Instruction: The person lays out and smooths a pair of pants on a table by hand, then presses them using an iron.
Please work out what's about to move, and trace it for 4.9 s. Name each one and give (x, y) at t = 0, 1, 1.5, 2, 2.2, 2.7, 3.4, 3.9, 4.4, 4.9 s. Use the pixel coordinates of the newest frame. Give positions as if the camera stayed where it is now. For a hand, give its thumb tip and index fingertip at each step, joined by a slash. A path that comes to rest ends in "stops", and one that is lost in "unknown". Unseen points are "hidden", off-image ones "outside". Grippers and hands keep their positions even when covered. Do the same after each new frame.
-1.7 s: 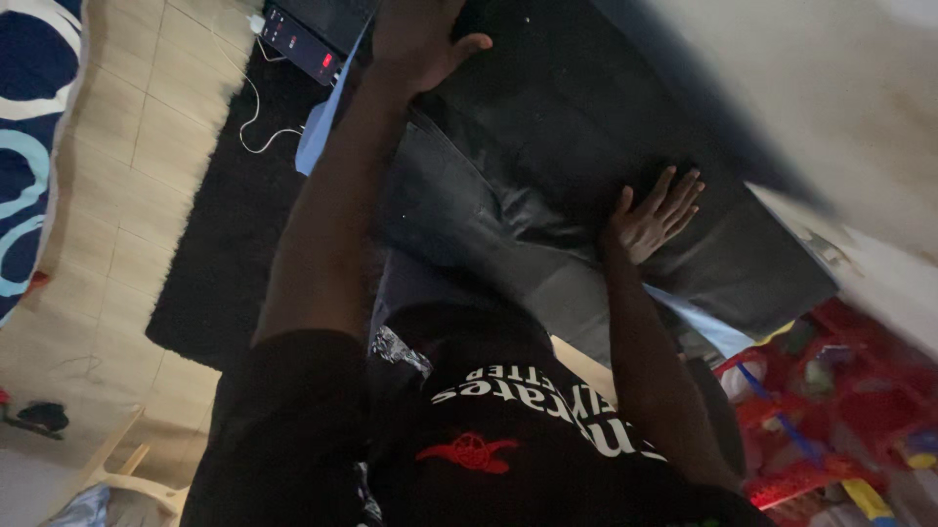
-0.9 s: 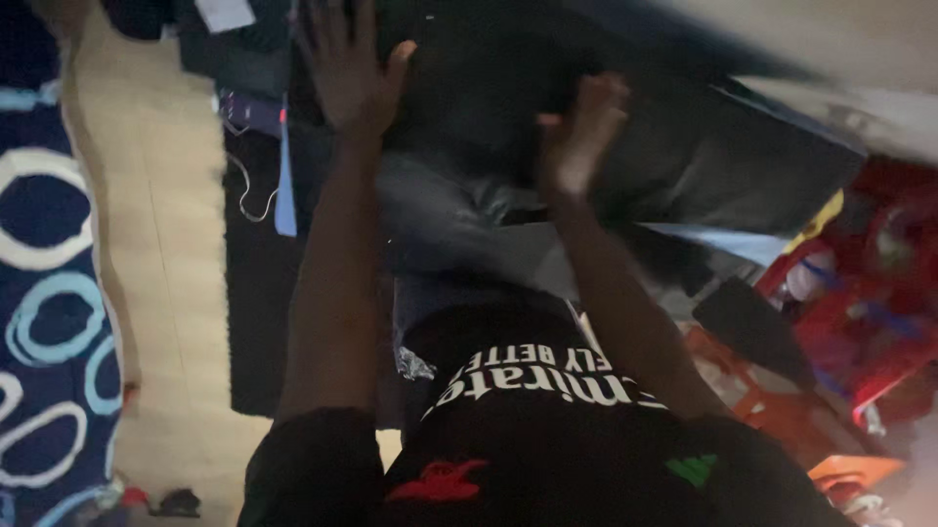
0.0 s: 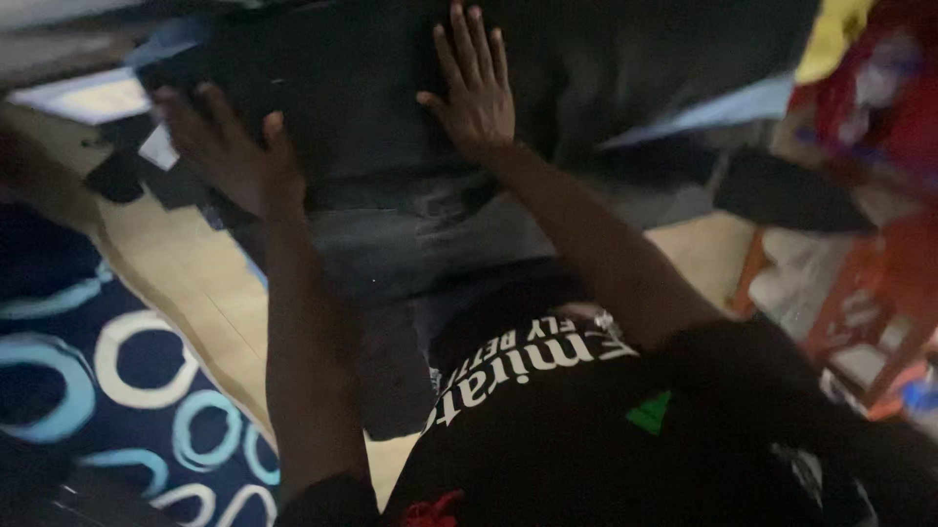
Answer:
black pants: (469, 146) (516, 108) (507, 105) (462, 92) (450, 122) (399, 143) (374, 144) (406, 146) (433, 132) (488, 122)
left hand: (275, 118)/(203, 88) (427, 162)/(364, 99) (420, 168)/(357, 100) (402, 188)/(379, 147) (365, 174)/(358, 160) (267, 209)/(238, 188) (236, 188)/(208, 186) (329, 228)/(300, 186) (365, 220)/(310, 154) (411, 225)/(367, 173)
right hand: (422, 95)/(445, 23) outside outside (516, 31)/outside (397, 199)/(392, 154) (353, 135)/(365, 129) (319, 206)/(299, 152) (368, 223)/(354, 175) (460, 186)/(489, 150) (665, 201)/(690, 185)

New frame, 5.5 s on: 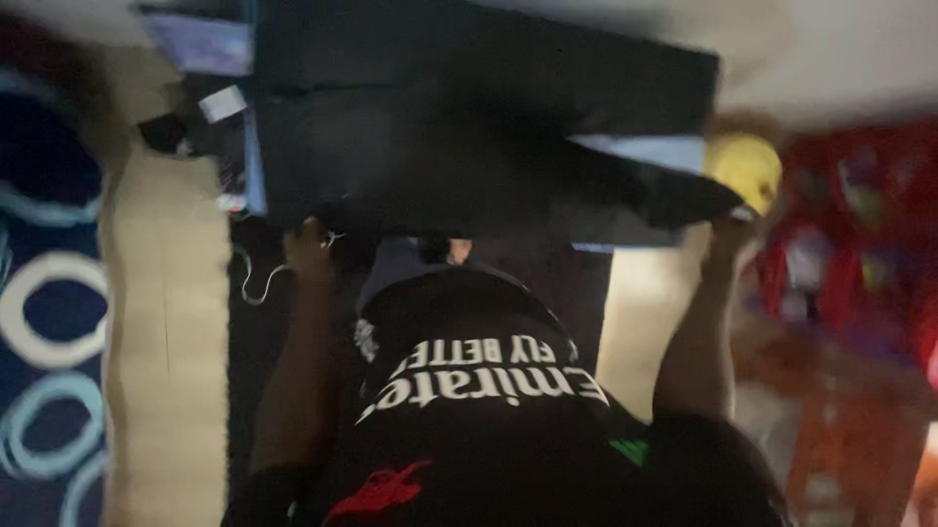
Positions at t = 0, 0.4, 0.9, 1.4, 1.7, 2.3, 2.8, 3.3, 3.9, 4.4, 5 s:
black pants: (476, 132) (436, 143) (426, 153) (445, 158) (446, 158) (456, 160) (464, 164) (475, 152) stops
corded clothes iron: (689, 198) (527, 202) (466, 229) (382, 247) (399, 249) (389, 255) (404, 232) (366, 191) (360, 157) (369, 160) (421, 164)
left hand: (310, 215)/(279, 220) (296, 231)/(291, 217) (275, 228)/(282, 228) (304, 236)/(315, 245) (304, 241)/(315, 248) (306, 248)/(310, 246) (297, 236)/(298, 236) (297, 233)/(284, 232) (272, 167)/(266, 180) (265, 147)/(267, 150) (265, 151)/(262, 153)
right hand: (740, 205)/(734, 196) (532, 203)/(539, 187) (454, 232)/(455, 210) (350, 263)/(351, 241) (363, 274)/(370, 243) (375, 279)/(363, 248) (380, 251)/(387, 225) (337, 205)/(336, 178) (326, 169)/(336, 148) (333, 167)/(349, 148) (397, 168)/(413, 158)

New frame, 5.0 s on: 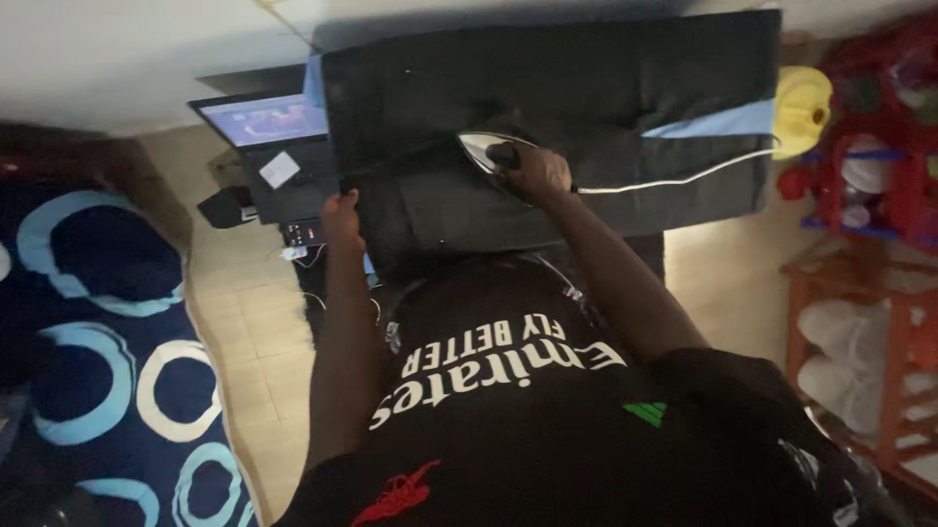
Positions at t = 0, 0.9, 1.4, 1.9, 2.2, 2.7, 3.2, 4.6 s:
black pants: (550, 139) (567, 135) stops
corded clothes iron: (506, 162) (565, 149) (567, 149) (540, 172) (528, 175) (540, 167) (544, 161) (590, 153)
left hand: (356, 190)/(352, 193) (463, 210)/(437, 154) (460, 210)/(435, 152) (461, 210)/(434, 154) (460, 208)/(435, 152) (462, 210)/(435, 152) (464, 208)/(436, 151) (464, 206)/(442, 146)
right hand: (496, 172)/(506, 158) (556, 152)/(575, 140) (564, 147)/(587, 138) (535, 184)/(539, 170) (523, 182)/(526, 163) (537, 173)/(547, 155) (545, 165)/(562, 150) (583, 158)/(603, 153)

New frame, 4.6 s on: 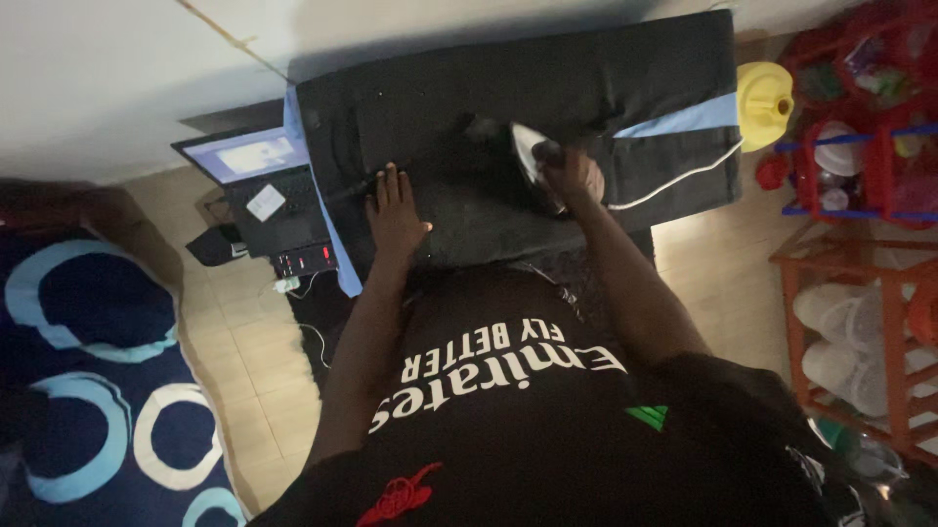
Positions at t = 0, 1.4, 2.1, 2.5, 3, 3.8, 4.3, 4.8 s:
black pants: (520, 143) (519, 139) (527, 142) (529, 143) (514, 148) (503, 153) (500, 147) (502, 133)
corded clothes iron: (544, 164) (500, 164) (512, 149) (527, 176) (533, 202) (529, 225) (535, 203) (537, 188)
left hand: (430, 228)/(400, 173) (430, 232)/(395, 176) (432, 234)/(396, 180) (430, 229)/(397, 176) (396, 262)/(370, 233) (395, 270)/(363, 240) (388, 279)/(350, 279) (417, 271)/(415, 276)
right hand: (537, 170)/(557, 162) (498, 172)/(504, 153) (512, 153)/(523, 138) (533, 178)/(535, 163) (525, 203)/(527, 198) (530, 233)/(533, 223) (535, 207)/(554, 196) (540, 198)/(546, 177)

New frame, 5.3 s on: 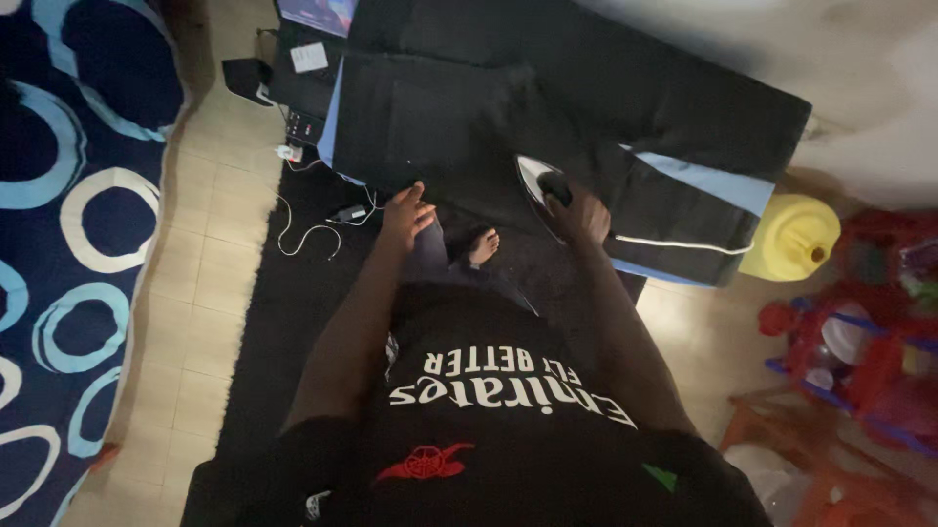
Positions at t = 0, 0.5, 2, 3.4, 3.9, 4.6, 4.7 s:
black pants: (550, 132) (579, 138) (534, 136) (569, 133) (574, 126) stops
corded clothes iron: (551, 196) (573, 178) (540, 164) (566, 202) (567, 165) (562, 128) (567, 123)
left hand: (418, 186)/(421, 189) (444, 198)/(453, 200) (432, 138)/(417, 77) (438, 184)/(422, 127) stops
right hand: (547, 203)/(565, 185) (568, 192)/(569, 190) (544, 172)/(556, 149) (559, 216)/(563, 200) (558, 175)/(572, 147) (560, 129)/(581, 107) (563, 129)/(584, 106)

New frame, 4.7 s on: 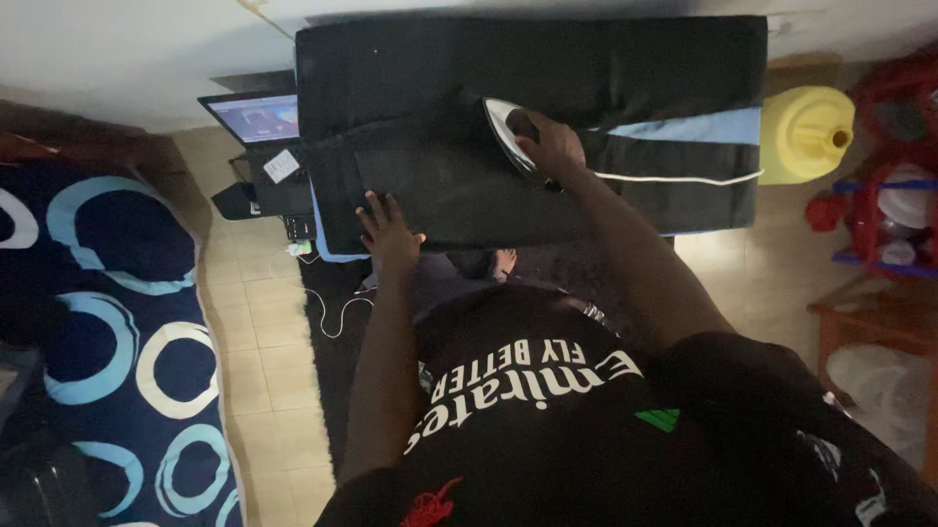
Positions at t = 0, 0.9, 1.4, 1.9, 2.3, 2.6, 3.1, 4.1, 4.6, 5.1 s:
corded clothes iron: (519, 138) (598, 176) (627, 177) (634, 159) (665, 163) (604, 173) (641, 161) (621, 199) (568, 212) (601, 194)
right hand: (517, 146)/(527, 115) (601, 174)/(611, 145) (636, 181)/(639, 161) (635, 165)/(645, 145) (659, 157)/(670, 151) (619, 173)/(633, 156) (642, 153)/(653, 135) (627, 199)/(633, 195) (562, 209)/(566, 200) (604, 193)/(616, 177)

